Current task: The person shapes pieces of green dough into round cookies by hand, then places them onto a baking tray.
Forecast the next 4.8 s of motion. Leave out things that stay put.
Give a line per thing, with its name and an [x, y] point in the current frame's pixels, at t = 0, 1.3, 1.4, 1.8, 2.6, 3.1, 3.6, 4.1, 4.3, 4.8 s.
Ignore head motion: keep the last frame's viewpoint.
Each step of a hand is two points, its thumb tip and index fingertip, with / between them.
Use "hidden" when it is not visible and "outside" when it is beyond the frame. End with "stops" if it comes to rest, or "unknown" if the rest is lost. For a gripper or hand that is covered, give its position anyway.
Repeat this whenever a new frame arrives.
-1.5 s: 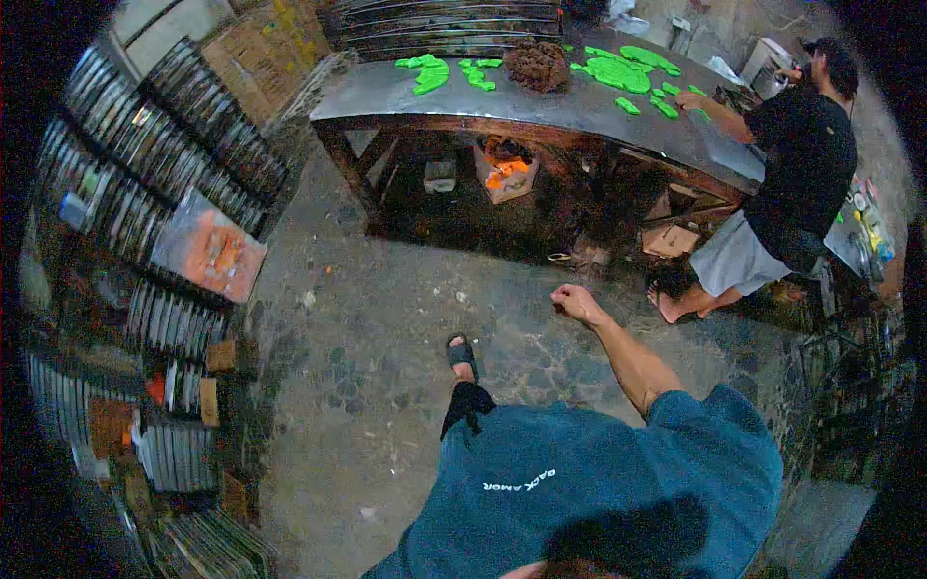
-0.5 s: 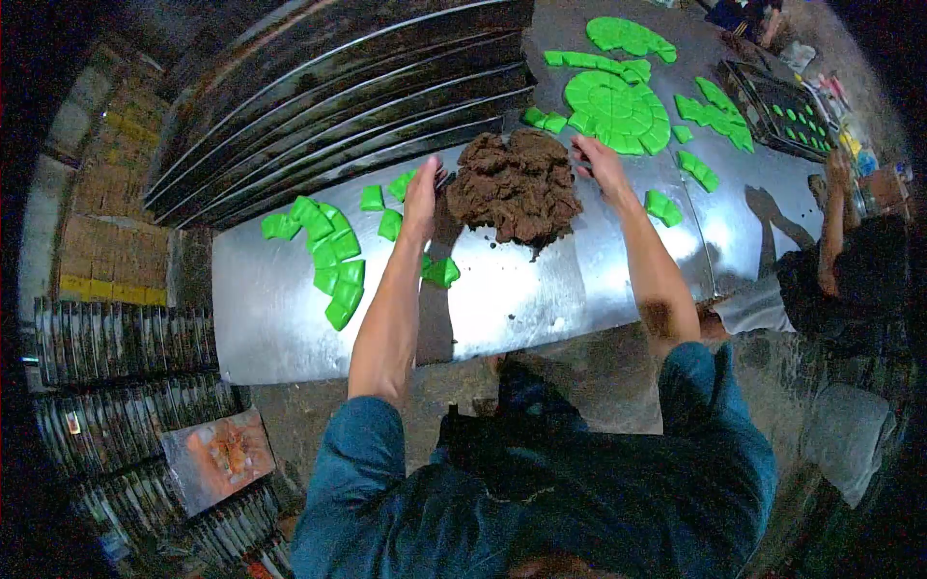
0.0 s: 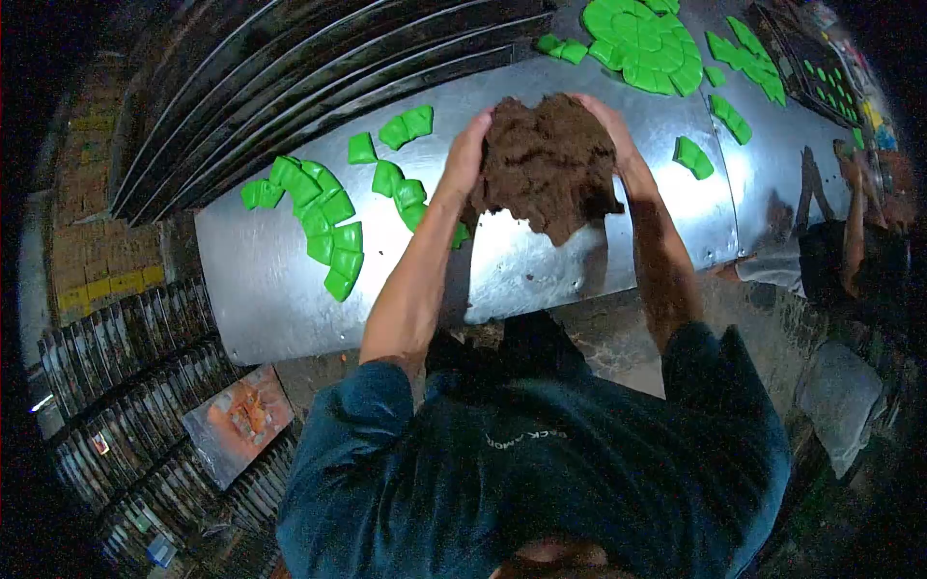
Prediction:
brown filling mound: [549, 164] [550, 192] stops
green dough piece: [413, 207] [324, 249] [307, 248] [386, 190] [270, 276] [248, 300] [217, 315] [283, 261] [292, 256] [255, 277]
left hand: [483, 114]/[509, 115] [314, 258]/[306, 230] [295, 254]/[290, 231] [385, 213]/[383, 186] [243, 271]/[249, 262] [229, 290]/[235, 291] [178, 324]/[180, 315] [268, 263]/[264, 245] [281, 255]/[272, 240] [256, 285]/[250, 277]
right hand: [581, 104]/[562, 99] [438, 192]/[422, 161] [449, 212]/[431, 179] [421, 172]/[418, 134] [376, 209]/[364, 172] [258, 257]/[265, 247] [251, 285]/[253, 275] [385, 272]/[378, 238] [389, 245]/[394, 220] [276, 256]/[254, 250]

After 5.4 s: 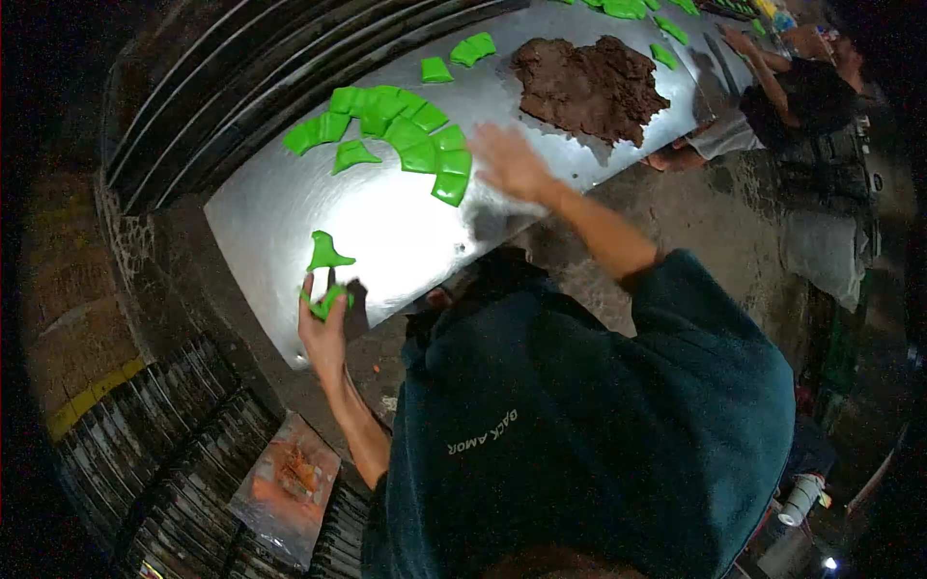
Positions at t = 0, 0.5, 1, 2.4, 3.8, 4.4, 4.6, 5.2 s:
green dough piece: [330, 303] [376, 272] [426, 209] [419, 194] [363, 262] [408, 204] [400, 209] [387, 193]
left hand: [340, 295]/[323, 281] [370, 273]/[353, 260] [401, 212]/[399, 207] [413, 192]/[416, 187] [347, 263]/[349, 256] [390, 207]/[391, 201] [384, 213]/[389, 207] [378, 186]/[387, 179]
right hand: [473, 169]/[464, 135] [542, 122]/[560, 140] [579, 171]/[572, 156] [554, 132]/[556, 117] [564, 149]/[573, 140] [575, 145]/[576, 129] [583, 161]/[584, 139] [492, 131]/[484, 118]

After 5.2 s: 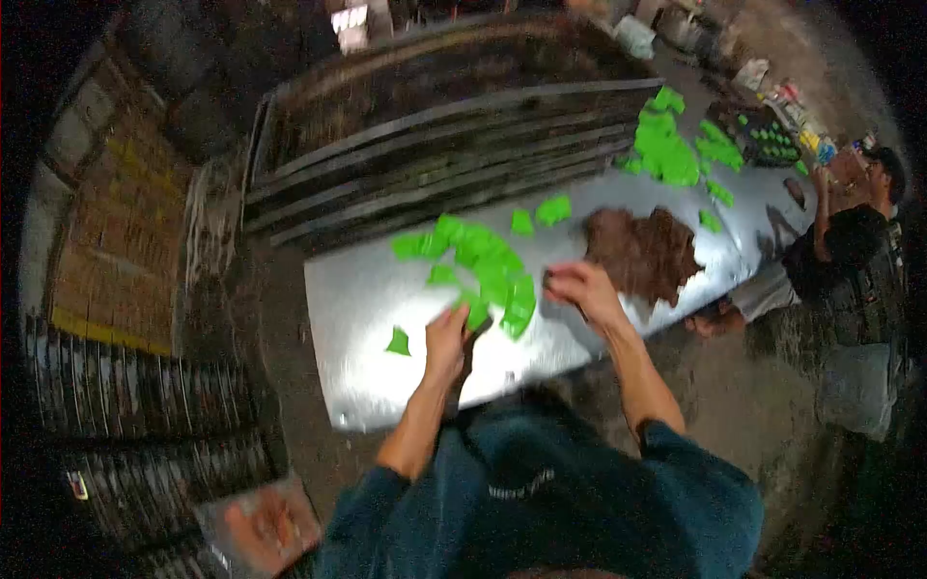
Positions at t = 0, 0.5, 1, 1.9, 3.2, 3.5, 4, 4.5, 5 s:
green dough piece: [471, 310] [484, 297] [526, 275] [439, 318] [549, 347] [549, 347] [549, 347] [552, 341] [558, 343]
green dough piece: [397, 342] [397, 342] [397, 342] [397, 342] [415, 353] [397, 352] [402, 354] stops
left hand: [463, 304]/[471, 300] [474, 287]/[483, 282] [530, 290]/[513, 266] [420, 286]/[453, 293] [408, 354]/[401, 347] [397, 367]/[395, 353] [400, 359]/[394, 344] [544, 354]/[560, 337] [442, 335]/[436, 319]
right hand: [555, 282]/[552, 271] [505, 289]/[502, 254] [538, 292]/[533, 273] [449, 315]/[446, 296] [529, 292]/[535, 262] [541, 276]/[545, 248] [576, 309]/[575, 299] [571, 350]/[570, 343] [565, 280]/[573, 256]

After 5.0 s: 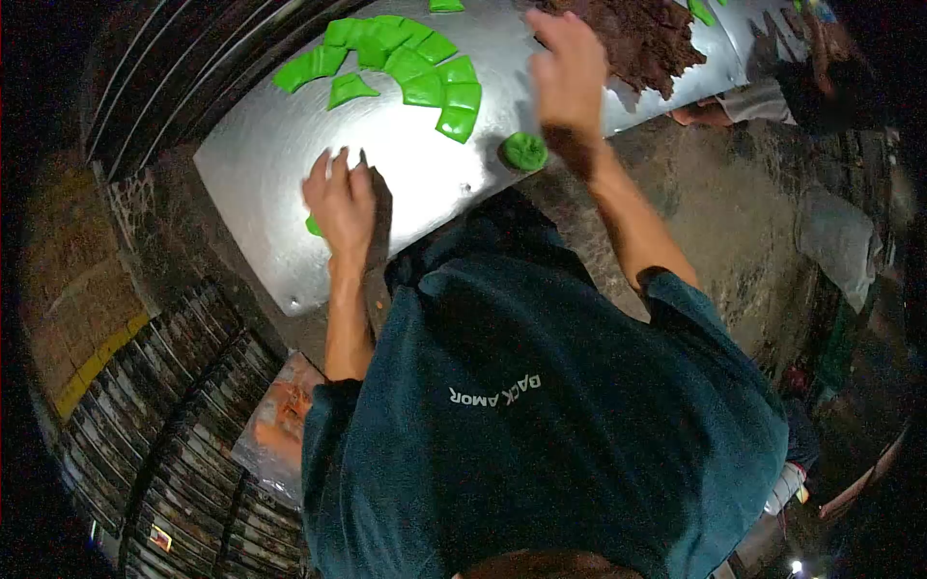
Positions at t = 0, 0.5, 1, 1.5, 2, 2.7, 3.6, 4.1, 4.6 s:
green dough piece: [313, 226] [327, 219] [387, 112] [418, 12] [329, 125] [444, 119] [412, 125] [424, 119] [454, 73]
left hand: [359, 171]/[345, 152] [334, 220]/[328, 216] [382, 119]/[378, 110] [412, 29]/[409, 15] [325, 92]/[330, 75] [440, 118]/[442, 113] [403, 122]/[410, 118] [426, 114]/[428, 100] [430, 78]/[425, 52]
right hand: [522, 59]/[530, 24] [539, 173]/[532, 164] unknown

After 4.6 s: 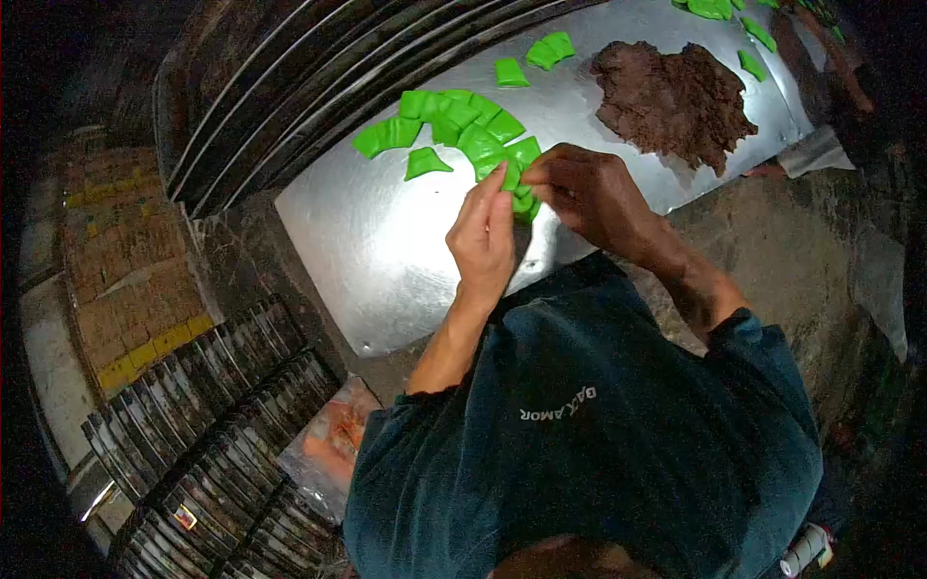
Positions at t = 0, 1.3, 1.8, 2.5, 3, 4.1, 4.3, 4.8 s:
green dough piece: [519, 191] hidden [574, 252] [590, 231] outside hidden hidden hidden
green dough piece: [426, 164] [430, 161] [412, 230] [455, 186] [490, 180] [499, 213] [494, 209] [447, 231]
left hand: [498, 190]/[493, 161] [412, 162]/[399, 161] [414, 254]/[409, 240] [451, 192]/[447, 180] [485, 175]/[481, 170] [494, 206]/[500, 200] [493, 205]/[492, 193] [440, 233]/[442, 221]
right hand: [544, 205]/[533, 167] [580, 255]/[569, 238] [541, 184]/[543, 150] [589, 216]/[579, 191] outside [628, 166]/[640, 141] [644, 148]/[644, 138] [641, 171]/[647, 160]

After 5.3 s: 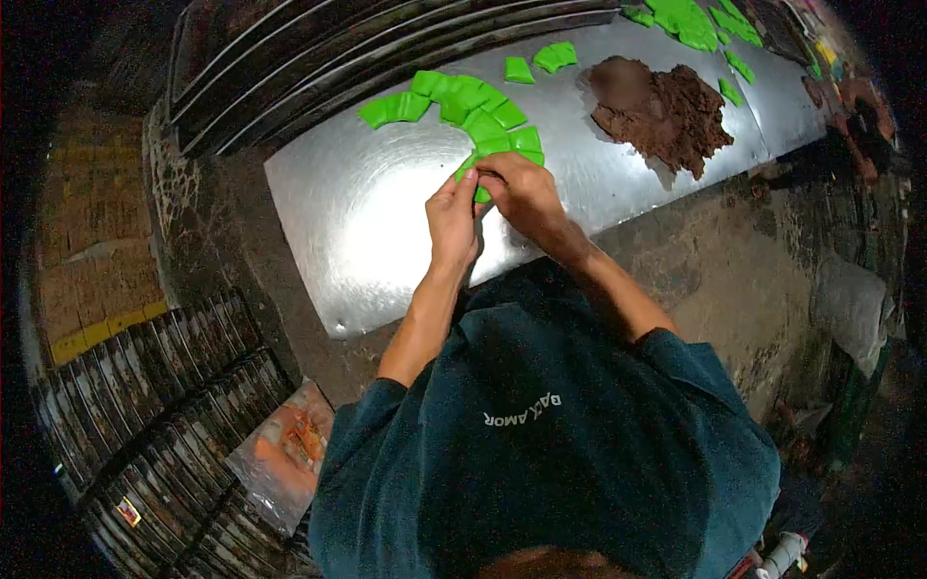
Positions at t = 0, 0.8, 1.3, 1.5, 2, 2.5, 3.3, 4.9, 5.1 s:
green dough piece: [474, 181] [551, 140] [493, 153] [478, 176] [450, 202] [560, 225] hidden hidden hidden
left hand: [470, 174]/[481, 167] [552, 159]/[543, 136] [463, 124]/[493, 130] [441, 148]/[482, 167] [414, 185]/[454, 187] [470, 174]/[449, 151] [456, 204]/[448, 202] [449, 130]/[459, 141] [477, 149]/[485, 144]
right hand: [483, 189]/[477, 170] [565, 154]/[562, 142] [509, 167]/[509, 153] [495, 178]/[482, 161] [455, 202]/[444, 180] [573, 231]/[567, 224] [529, 186]/[532, 152] [471, 119]/[473, 120] [502, 165]/[516, 141]

